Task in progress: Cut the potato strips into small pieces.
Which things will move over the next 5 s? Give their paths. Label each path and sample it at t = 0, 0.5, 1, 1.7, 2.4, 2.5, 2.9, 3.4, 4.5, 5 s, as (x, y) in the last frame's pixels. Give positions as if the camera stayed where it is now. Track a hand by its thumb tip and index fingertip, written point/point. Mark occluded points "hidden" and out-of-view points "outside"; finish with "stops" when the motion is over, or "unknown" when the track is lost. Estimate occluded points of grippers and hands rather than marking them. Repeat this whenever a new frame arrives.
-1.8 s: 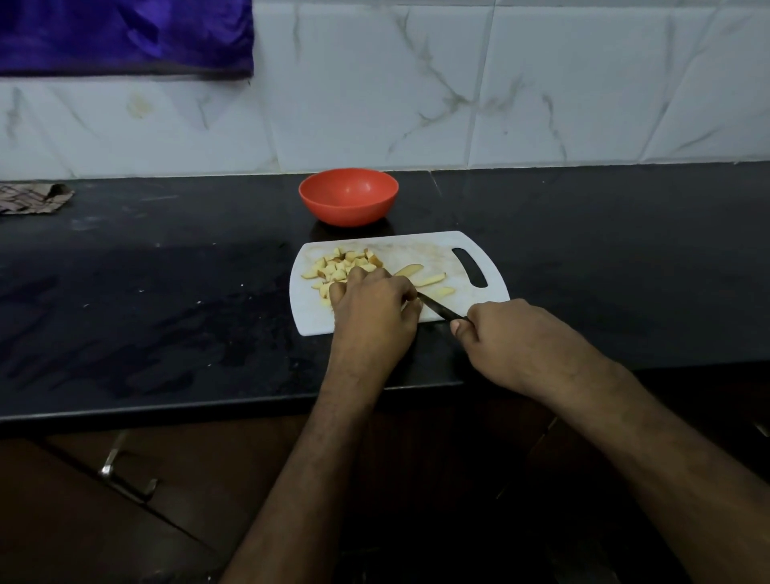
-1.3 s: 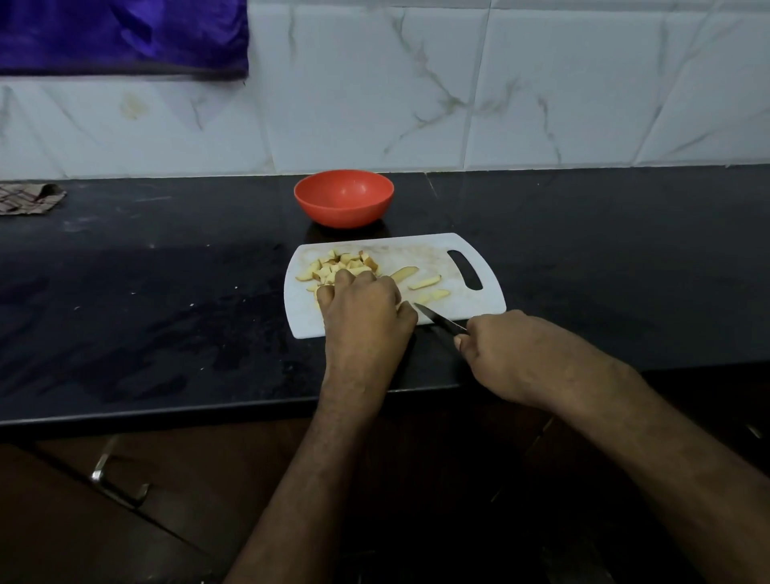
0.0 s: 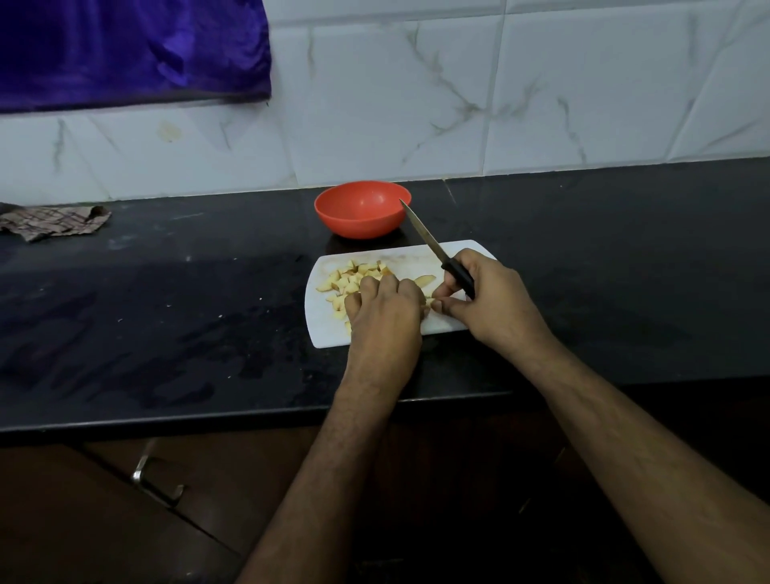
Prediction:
black-handled knife: (443, 258) (433, 253) (424, 243) (444, 264) (480, 320) (473, 319) (464, 321) (458, 318) (482, 307) (469, 259)
pale potato strip: (430, 302) (413, 306) (396, 305) hidden hidden hidden hidden hidden hidden hidden
left hand: (417, 300)/(414, 291) (409, 294)/(399, 288) (375, 284)/(364, 270) (421, 290)/(413, 283) (430, 291)/(430, 289) (430, 292)/(428, 288) (430, 293)/(428, 287) (427, 294)/(427, 293) (448, 297)/(438, 286) (444, 293)/(433, 290)
right hand: (439, 303)/(448, 288) (431, 295)/(440, 283) (426, 277)/(423, 269) (452, 297)/(450, 288) (483, 317)/(491, 329) (477, 316)/(488, 331) (467, 320)/(487, 342) (464, 317)/(484, 339) (480, 312)/(502, 334) (465, 266)/(480, 288)

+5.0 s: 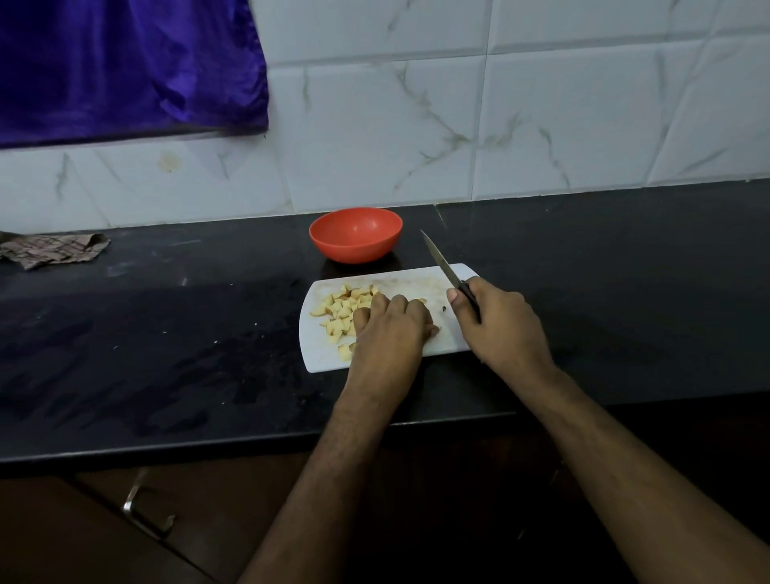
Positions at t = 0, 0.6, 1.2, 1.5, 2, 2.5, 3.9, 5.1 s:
black-handled knife: (457, 283) (453, 290) (463, 281) (464, 283) (464, 287) (469, 311) (475, 309) (458, 320)
potato wedge with skin: (410, 307) (410, 307) (432, 306) (437, 315) (446, 330) (444, 333) (431, 312) (424, 327)
left hand: (434, 317)/(424, 314) (369, 291)/(377, 281) (422, 298)/(419, 298) (421, 304)/(422, 314) (447, 322)/(445, 305) (449, 315)/(433, 310) (422, 309)/(416, 305) (427, 317)/(420, 325)
right hand: (453, 290)/(468, 311) (450, 294)/(463, 311) (459, 290)/(474, 316) (460, 289)/(475, 316) (459, 296)/(473, 315) (470, 317)/(468, 327) (475, 316)/(475, 330) (459, 317)/(476, 346)

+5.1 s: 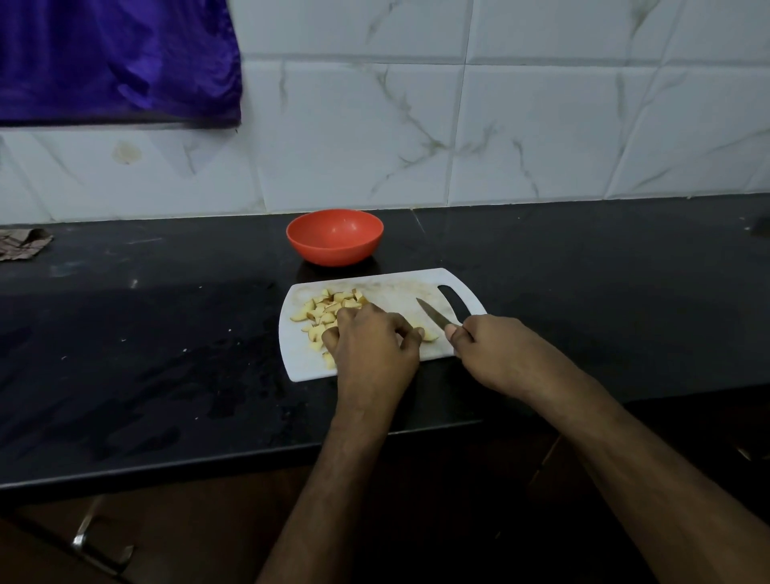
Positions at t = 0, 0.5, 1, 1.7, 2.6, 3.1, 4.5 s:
black-handled knife: (448, 325) (453, 336) (436, 336) (428, 335) (462, 357) (481, 302) (449, 294)
left hand: (416, 322)/(407, 330) (424, 326)/(409, 316) (421, 324)/(409, 323) (418, 327)/(409, 316) (418, 326)/(403, 299) (418, 326)/(414, 315) (435, 330)/(421, 292)
right hand: (449, 322)/(465, 351) (452, 337)/(469, 357) (437, 337)/(460, 357) (443, 343)/(450, 341) (471, 369)/(485, 379) (463, 316)/(486, 329) (442, 332)/(444, 311)

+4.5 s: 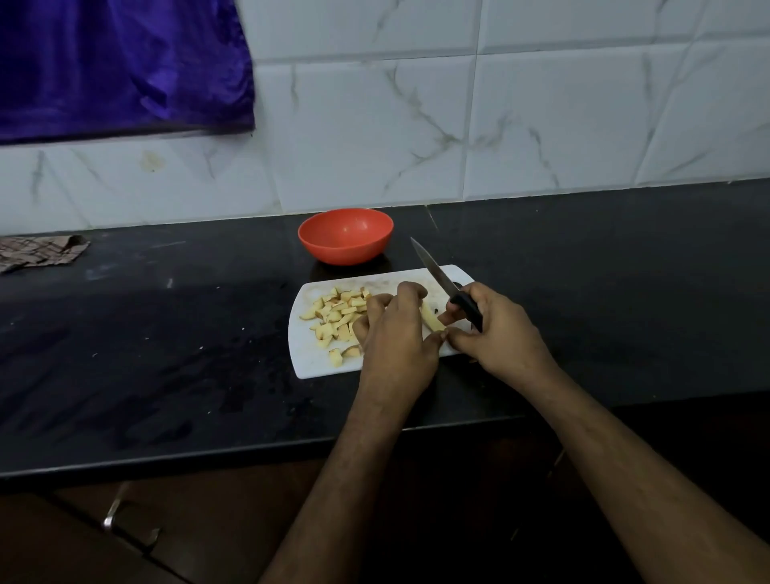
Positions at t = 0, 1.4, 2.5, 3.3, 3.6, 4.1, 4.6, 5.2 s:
black-handled knife: (454, 291) (461, 290) (481, 297) (462, 338) (460, 337) (453, 334) (464, 349) (443, 342)
potato wedge with skin: (432, 319) (439, 308) (448, 328) (436, 327) (436, 329) (434, 329) (426, 325) (420, 329)
left hand: (439, 328)/(424, 290) (429, 307)/(434, 289) (439, 318)/(439, 318) (427, 321)/(429, 309) (423, 322)/(430, 313) (423, 323)/(430, 316) (427, 322)/(418, 303) (407, 320)/(410, 321)
right hand: (446, 331)/(448, 309) (449, 320)/(453, 303) (472, 304)/(472, 318) (465, 340)/(485, 363) (463, 337)/(481, 353) (460, 335)/(474, 348) (466, 356)/(487, 376) (445, 345)/(464, 362)

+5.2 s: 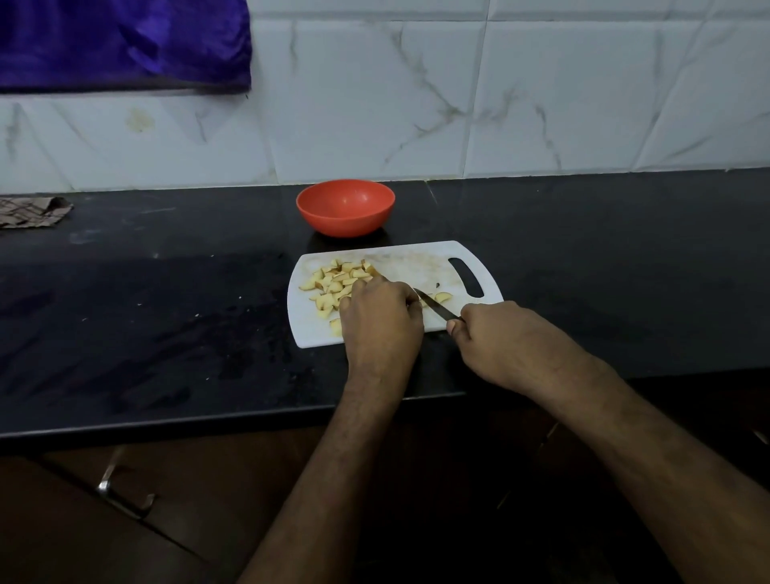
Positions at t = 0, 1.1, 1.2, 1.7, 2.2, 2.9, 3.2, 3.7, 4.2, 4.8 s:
black-handled knife: (446, 314) (440, 312) (448, 320) (463, 288) (430, 282) (421, 278) (354, 246) (411, 262) (408, 247) (433, 251)
left hand: (410, 292)/(412, 294) (413, 292)/(416, 293) (411, 292)/(410, 293) (397, 281)/(403, 276) (358, 280)/(360, 265) (349, 270)/(356, 264) (327, 266)/(335, 271) (395, 291)/(386, 278) (400, 302)/(390, 304) (403, 301)/(394, 299)
right hand: (449, 317)/(467, 335) (446, 314)/(464, 331) (453, 321)/(474, 342) (459, 299)/(472, 308) (427, 307)/(431, 292) (434, 297)/(433, 288) (351, 266)/(359, 266) (404, 292)/(409, 282) (396, 269)/(405, 260) (416, 261)/(424, 272)

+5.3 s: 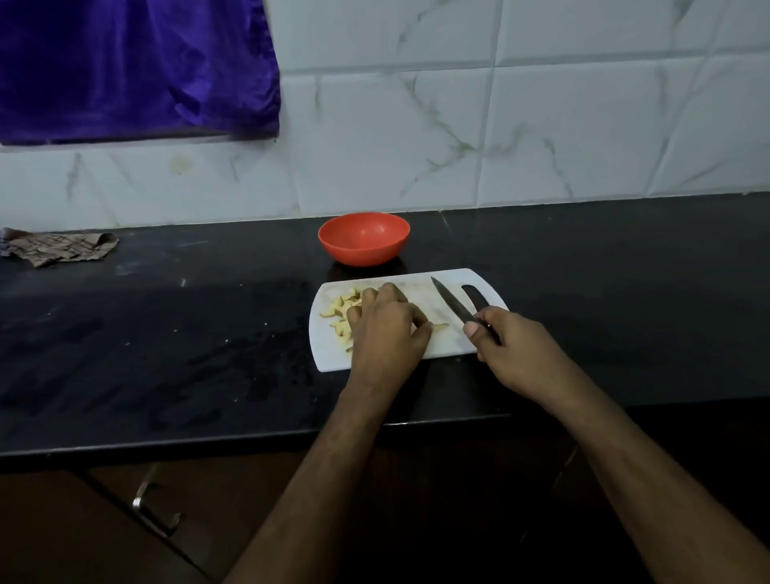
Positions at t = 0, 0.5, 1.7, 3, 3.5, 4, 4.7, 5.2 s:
black-handled knife: (467, 317) (480, 344) (476, 347) (462, 338) (451, 346) (457, 294) (432, 300) (433, 307)
left hand: (427, 317)/(424, 321) (437, 313)/(435, 313) (434, 307)/(430, 312) (423, 317)/(421, 320) (419, 319)/(421, 326) (411, 314)/(416, 317) (397, 305)/(404, 306) (380, 309)/(389, 290)
right hand: (468, 321)/(470, 333) (485, 343)/(501, 359) (480, 344)/(492, 356) (465, 334)/(480, 348) (465, 350)/(468, 355) (445, 327)/(459, 321) (432, 321)/(440, 317) (446, 325)/(439, 328)

